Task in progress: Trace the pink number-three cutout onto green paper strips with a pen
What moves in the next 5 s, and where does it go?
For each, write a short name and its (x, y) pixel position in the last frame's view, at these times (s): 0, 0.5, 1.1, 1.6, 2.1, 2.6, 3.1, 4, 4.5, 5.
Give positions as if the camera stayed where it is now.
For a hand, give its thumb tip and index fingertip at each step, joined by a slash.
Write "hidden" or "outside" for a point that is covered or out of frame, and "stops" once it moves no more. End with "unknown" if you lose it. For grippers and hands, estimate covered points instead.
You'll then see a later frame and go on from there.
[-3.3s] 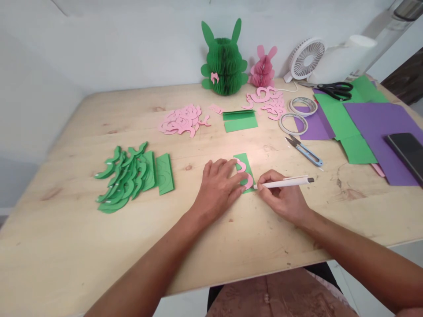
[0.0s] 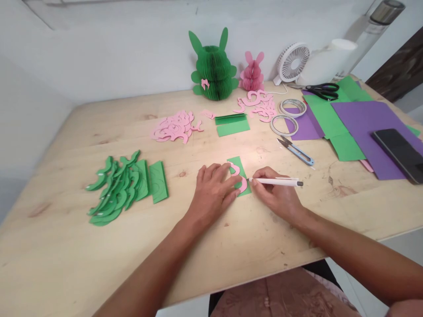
white pen: (276, 181) (276, 181) (278, 181) (278, 181) (278, 183) (275, 185) (277, 181) (276, 183) (276, 184) (270, 189)
right hand: (254, 182)/(255, 184) (255, 182)/(256, 185) (256, 185)/(256, 186) (255, 186)/(256, 188) (255, 188)/(255, 191) (252, 190)/(252, 192) (254, 187)/(254, 190) (254, 190)/(253, 191) (253, 190)/(253, 193) (246, 193)/(244, 196)

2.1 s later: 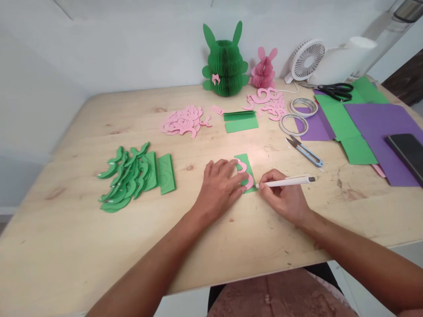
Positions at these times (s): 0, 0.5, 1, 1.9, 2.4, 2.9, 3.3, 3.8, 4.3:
white pen: (286, 182) (282, 184) (285, 181) (284, 183) (283, 183) (277, 188) (281, 186) (277, 188) (277, 187)
right hand: (262, 186)/(262, 189) (259, 188)/(259, 190) (261, 185)/(261, 187) (261, 187)/(260, 189) (260, 188)/(260, 190) (253, 191)/(251, 193) stops

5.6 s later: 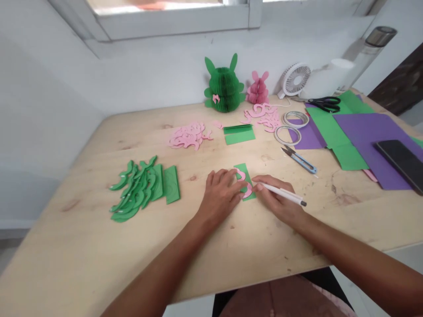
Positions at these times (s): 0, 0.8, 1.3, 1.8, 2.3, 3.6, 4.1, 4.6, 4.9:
white pen: (281, 192) (274, 198) (272, 188) (260, 196) (260, 199) (260, 194) (261, 194) (261, 193) (261, 190)
left hand: (241, 191)/(247, 187) (240, 193)/(247, 186) (241, 194)/(247, 187) (239, 194)/(245, 186) (236, 190)/(241, 183) (230, 197)/(240, 183) stops
right hand: (259, 186)/(251, 183) (256, 191)/(247, 189) (257, 182)/(248, 176) (249, 184)/(239, 178) stops

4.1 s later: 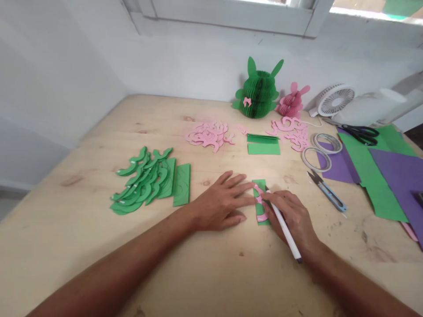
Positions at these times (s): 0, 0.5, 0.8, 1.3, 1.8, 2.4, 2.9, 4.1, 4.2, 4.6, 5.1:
white pen: (284, 225) (284, 224) (286, 222) (300, 200) (295, 198) (296, 203) (290, 214) (294, 213) stops
right hand: (268, 205)/(260, 198) (268, 206)/(260, 198) (269, 207)/(262, 198) (274, 191)/(272, 186) (269, 193)/(270, 197) (266, 198)/(264, 198) (265, 199)/(257, 192) (268, 198)/(261, 190) (271, 195)/(266, 185) stops

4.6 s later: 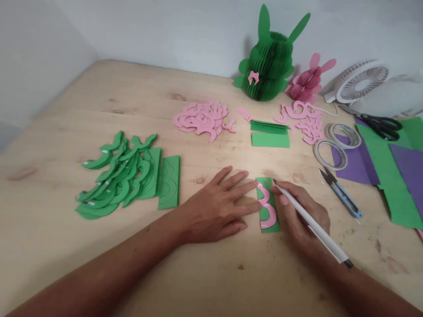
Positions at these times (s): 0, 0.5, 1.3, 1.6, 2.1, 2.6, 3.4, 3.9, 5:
white pen: (311, 223) (312, 223) (311, 223) (312, 221) (315, 223) (307, 230) (304, 230) (305, 228) (301, 210)
right hand: (282, 198)/(277, 187) (280, 199)/(275, 188) (280, 199)/(274, 189) (281, 198)/(276, 187) (281, 200)/(276, 188) (276, 206)/(270, 193) (277, 206)/(269, 192) (277, 206)/(269, 192) (271, 197)/(270, 197)

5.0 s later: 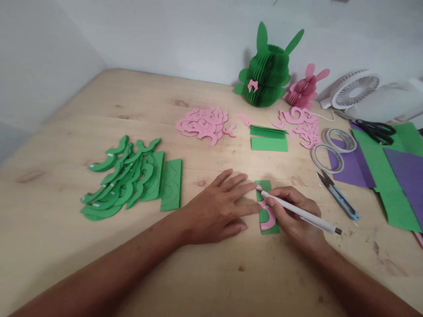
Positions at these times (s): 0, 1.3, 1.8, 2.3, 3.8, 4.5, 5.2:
right hand: (269, 198)/(268, 198) (271, 200)/(270, 201) (271, 200)/(270, 201) (271, 200)/(270, 201) (271, 199)/(270, 202) stops

